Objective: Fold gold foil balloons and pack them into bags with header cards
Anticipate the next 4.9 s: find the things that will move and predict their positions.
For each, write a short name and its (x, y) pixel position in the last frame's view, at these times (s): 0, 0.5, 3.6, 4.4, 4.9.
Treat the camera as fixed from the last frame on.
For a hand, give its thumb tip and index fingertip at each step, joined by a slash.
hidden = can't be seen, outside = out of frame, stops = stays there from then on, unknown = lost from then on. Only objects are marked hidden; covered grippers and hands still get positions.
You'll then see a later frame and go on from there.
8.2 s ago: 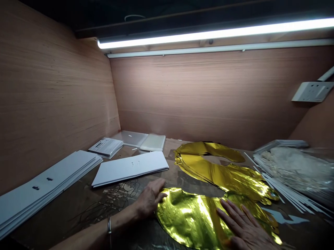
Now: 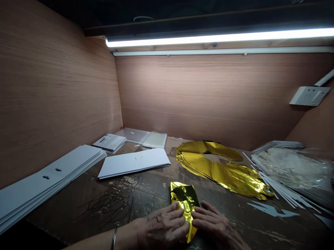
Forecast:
gold foil balloon: (185, 207) (183, 201) (198, 182) (188, 208) hidden
white header card: (135, 162) (135, 162) (158, 180) (178, 194) (191, 204)
left hand: (181, 233)/(191, 228) (175, 205)/(180, 200) (145, 186)/(156, 177) (174, 194)/(172, 174) (186, 220)/(195, 207)
right hand: (199, 228)/(186, 224) (195, 203)/(192, 208) (199, 176)/(198, 185) (195, 200)/(200, 202) (202, 189)/(205, 192)

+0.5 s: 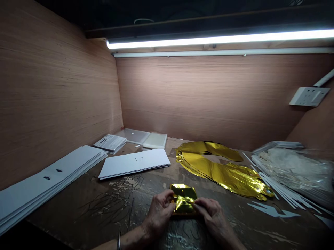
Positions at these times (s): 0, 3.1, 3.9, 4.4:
gold foil balloon: (183, 201) (198, 182) (189, 208) hidden
white header card: (135, 162) (158, 180) (178, 194) (191, 204)
left hand: (176, 205)/(180, 200) (146, 186)/(157, 177) (175, 194)/(172, 174) (186, 220)/(195, 207)
right hand: (196, 203)/(193, 208) (199, 176)/(198, 185) (195, 200)/(200, 202) (203, 189)/(206, 192)

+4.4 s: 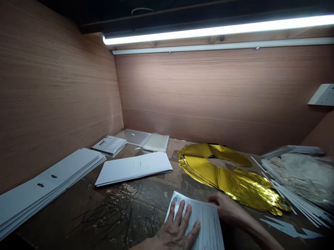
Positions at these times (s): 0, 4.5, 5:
clear plastic bag: hidden (178, 193) (186, 206)
left hand: (189, 238)/(200, 223) (176, 181)/(172, 186) (168, 186)/(167, 194)

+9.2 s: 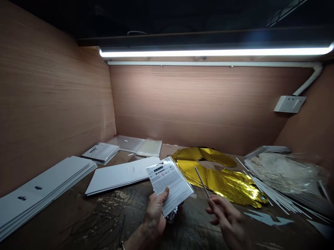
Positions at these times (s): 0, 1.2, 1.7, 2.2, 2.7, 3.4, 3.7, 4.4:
white header card: (169, 185) (170, 208) (193, 216) (200, 213) (201, 196) (205, 201) (205, 202) (205, 197)
clear plastic bag: (170, 189) (172, 217) (190, 222) (199, 219) (201, 203) (206, 207) (206, 208) (206, 203)
white plastic straw: (204, 187) (213, 211) (212, 230) hidden hidden (240, 231) (240, 239) (242, 237)
left hand: (170, 186)/(170, 184) (168, 198)/(167, 203) (174, 248)/(177, 210) (180, 224)/(189, 221) (192, 204)/(195, 207) (203, 229)/(204, 210) (201, 225)/(194, 206) (203, 211)/(193, 208)
right hand: (209, 202)/(206, 207) (232, 221)/(230, 230) (232, 244)/(228, 249) unknown

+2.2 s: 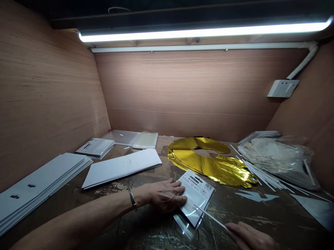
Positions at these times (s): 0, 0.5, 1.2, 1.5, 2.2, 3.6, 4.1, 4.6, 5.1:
white header card: (194, 197) (195, 182) (199, 186) (199, 186) (199, 182) (198, 192) (192, 191) (188, 194) (176, 193)
clear plastic bag: (193, 201) (195, 187) (200, 191) (200, 191) (200, 187) (199, 199) (193, 198) (189, 200) (176, 200)
white plastic straw: hidden hidden (230, 208) (230, 215) (232, 213) hidden hidden hidden hidden
left hand: (175, 207)/(184, 204) (186, 189)/(189, 192) (197, 210)/(198, 194) (195, 207)/(189, 191) (197, 194)/(188, 193) (210, 201)/(208, 186) (203, 201)/(202, 185) (199, 206)/(198, 188) (188, 206)/(188, 187)

